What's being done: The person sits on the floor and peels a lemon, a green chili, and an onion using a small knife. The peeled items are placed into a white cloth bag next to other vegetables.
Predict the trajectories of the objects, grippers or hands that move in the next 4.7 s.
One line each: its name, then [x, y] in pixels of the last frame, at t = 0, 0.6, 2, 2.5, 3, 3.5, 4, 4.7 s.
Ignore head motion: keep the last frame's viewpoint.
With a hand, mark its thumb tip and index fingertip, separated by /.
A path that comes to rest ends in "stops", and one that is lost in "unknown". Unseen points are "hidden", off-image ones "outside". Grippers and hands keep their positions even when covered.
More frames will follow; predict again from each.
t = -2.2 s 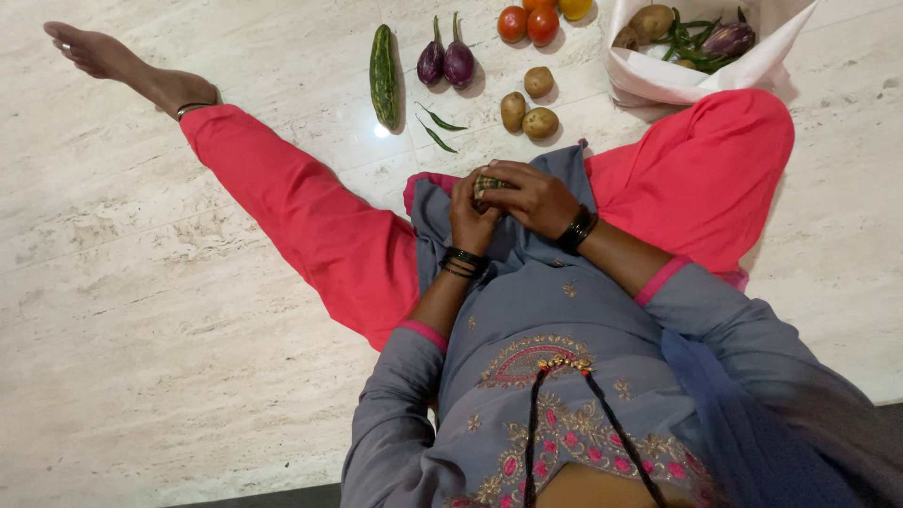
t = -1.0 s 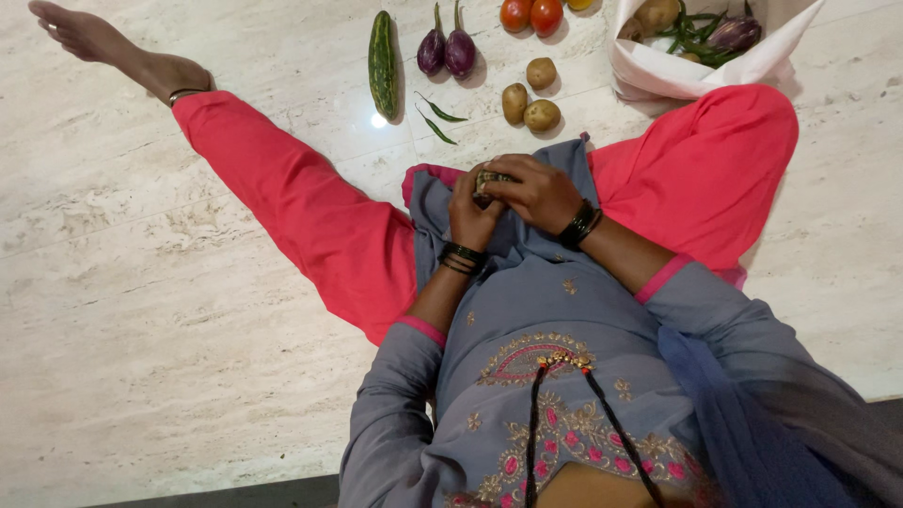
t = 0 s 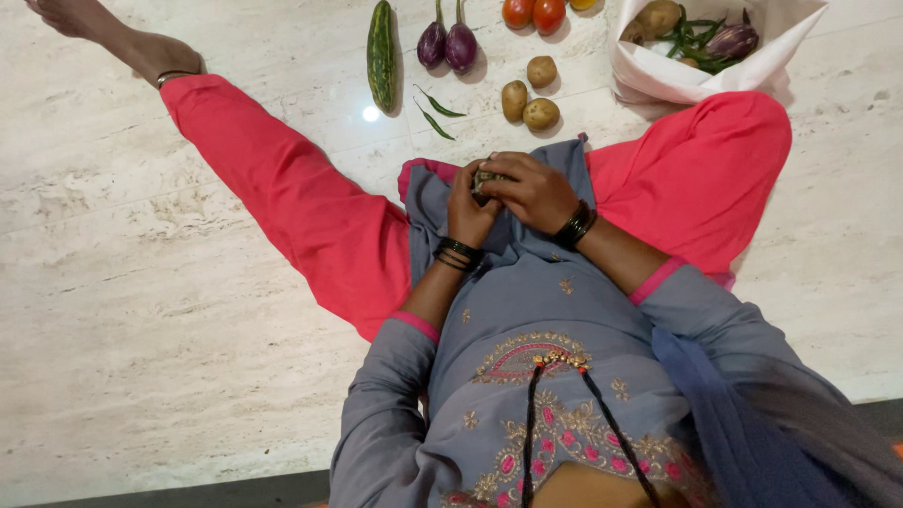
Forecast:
right hand: [499, 193]/[486, 183] [509, 162]/[502, 153] [510, 171]/[504, 156] [509, 180]/[500, 164] [511, 179]/[502, 163] [507, 172]/[501, 158] [510, 176]/[507, 160] [506, 177]/[497, 164]

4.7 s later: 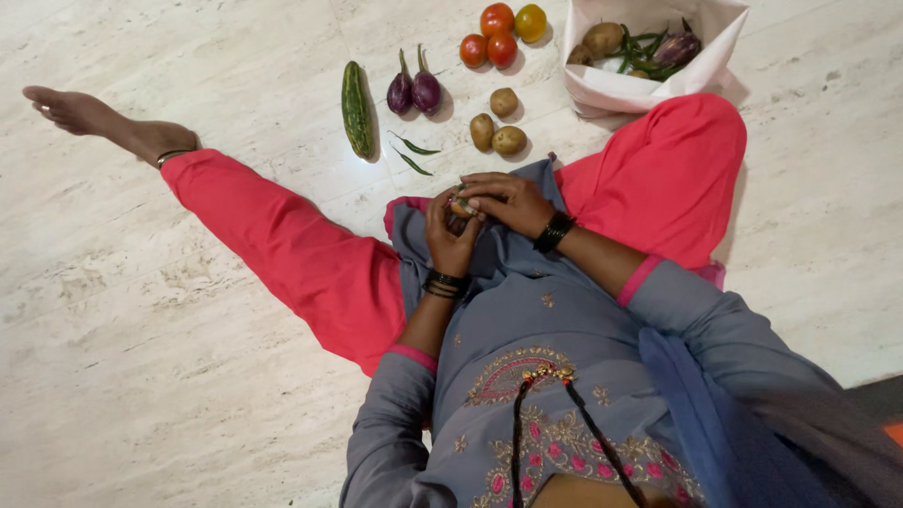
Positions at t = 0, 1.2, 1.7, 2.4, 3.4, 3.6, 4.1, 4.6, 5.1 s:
right hand: [474, 204]/[464, 193] [484, 196]/[477, 185] [477, 213]/[466, 199] [485, 194]/[475, 181] [489, 188]/[473, 182] [483, 198]/[473, 183] [479, 205]/[464, 190] stops

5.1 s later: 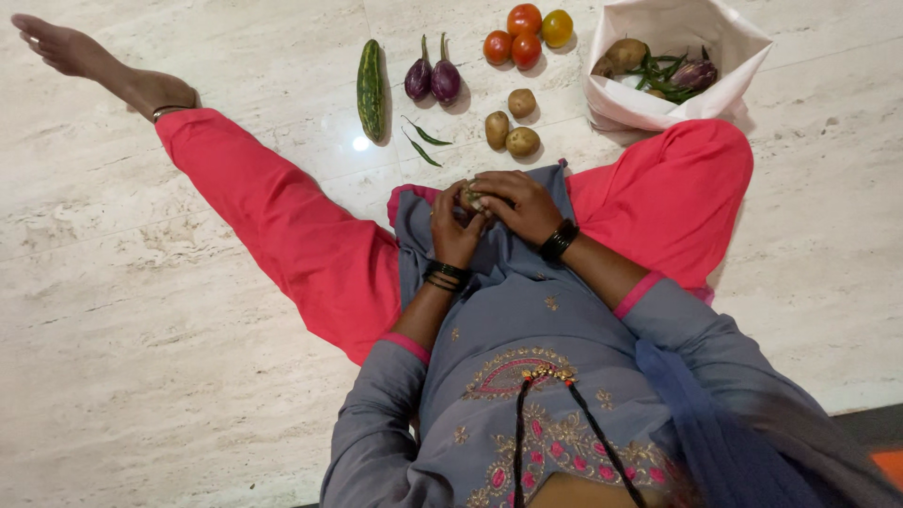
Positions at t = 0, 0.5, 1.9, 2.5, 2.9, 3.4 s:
right hand: [486, 203]/[476, 187] [492, 198]/[486, 183] [488, 220]/[476, 208] [490, 203]/[486, 191] [492, 198]/[488, 186] [482, 218]/[475, 207]

